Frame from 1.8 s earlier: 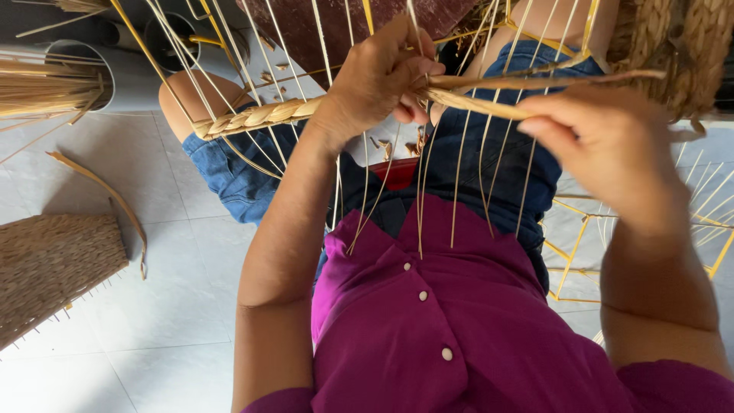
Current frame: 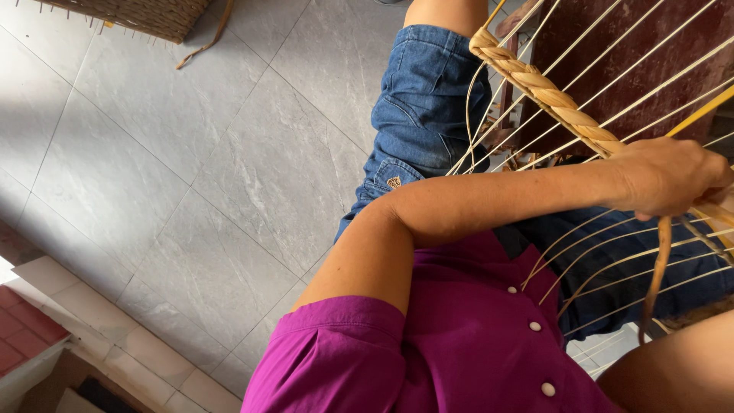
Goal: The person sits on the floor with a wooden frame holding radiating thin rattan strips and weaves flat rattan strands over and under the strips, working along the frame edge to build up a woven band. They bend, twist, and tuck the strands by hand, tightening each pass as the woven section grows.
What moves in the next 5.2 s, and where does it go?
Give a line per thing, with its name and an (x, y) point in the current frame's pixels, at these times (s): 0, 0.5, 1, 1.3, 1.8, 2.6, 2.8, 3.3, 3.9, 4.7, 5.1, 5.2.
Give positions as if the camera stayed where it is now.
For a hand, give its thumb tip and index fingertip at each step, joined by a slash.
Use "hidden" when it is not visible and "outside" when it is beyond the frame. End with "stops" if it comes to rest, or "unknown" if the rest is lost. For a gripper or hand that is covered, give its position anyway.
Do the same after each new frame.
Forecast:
yellow frame with thin rattan strips: (642, 92) (638, 91) (625, 131) (625, 141) (641, 151) (618, 142) (623, 143) (614, 142) (620, 143) stops
brown flat rattan strand: (661, 264) (654, 274) (634, 286) (621, 280) (618, 284) (704, 243) (709, 219) (663, 208) (668, 233) (697, 273) (648, 257) (641, 261)
tan flat rattan strand: (717, 218) (719, 224) outside (716, 237) (655, 246) (690, 254) (676, 240) (655, 250) (667, 280) (676, 269) outside outside
left hand: (697, 206)/(712, 197) (715, 196)/(712, 201) (716, 206)/(691, 210) (701, 205)/(684, 211) (690, 191)/(701, 164) (673, 221)/(671, 212) (664, 213)/(661, 205) (662, 208)/(662, 202) (693, 210)/(681, 213) (668, 231)/(689, 205) (682, 217)/(677, 210) (683, 219)/(681, 210)

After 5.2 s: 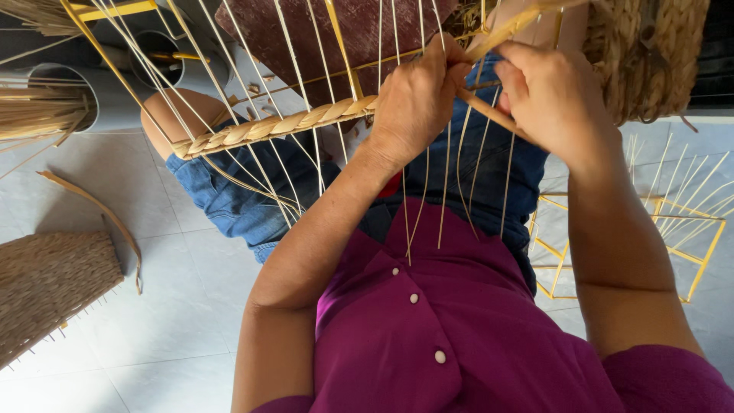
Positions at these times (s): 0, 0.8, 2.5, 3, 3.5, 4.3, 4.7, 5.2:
yellow frame with thin rattan strips: (353, 67) (352, 69) (352, 68) (347, 70) (331, 51) (323, 45) outside outside
brown flat rattan strand: (493, 112) (523, 116) (517, 107) (520, 84) (501, 24) (513, 68) (510, 69) (542, 57)
tan flat rattan strand: (507, 29) (551, 8) (511, 75) (504, 81) (497, 88) (529, 99) stops
left hand: (464, 63)/(454, 59) (456, 55)/(457, 57) outside/(371, 3) (487, 75)/(484, 46) (479, 69)/(473, 69) (496, 48)/(497, 58) (455, 60)/(454, 19) (434, 90)/(443, 78)
right hand: (500, 66)/(490, 62) (711, 26)/(672, 30) (549, 82)/(555, 79) (557, 81)/(562, 67) (505, 43)/(500, 35) (541, 67)/(564, 61) (575, 48)/(586, 33) unknown

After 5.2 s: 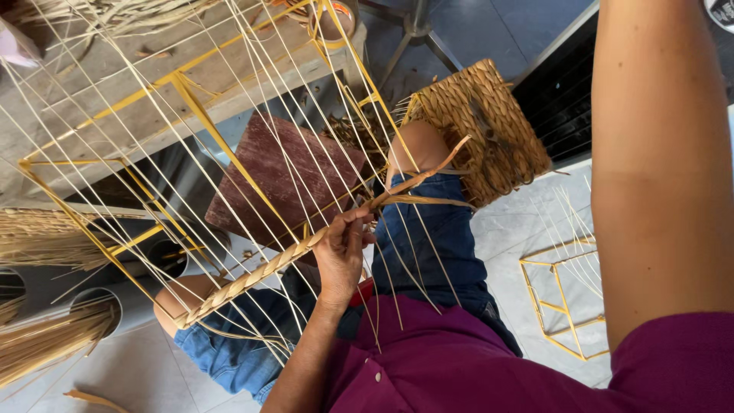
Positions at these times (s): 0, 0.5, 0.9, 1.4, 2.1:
yellow frame with thin rattan strips: (235, 166) (237, 169) (244, 176) (241, 177) (284, 218)
long wide pale rattan strand: hidden hidden (402, 139) (347, 213) (376, 248)
left hand: (361, 220)/(365, 210) (365, 220)/(364, 204) (330, 242)/(339, 238) (202, 292)/(201, 283) (322, 246)/(322, 219)

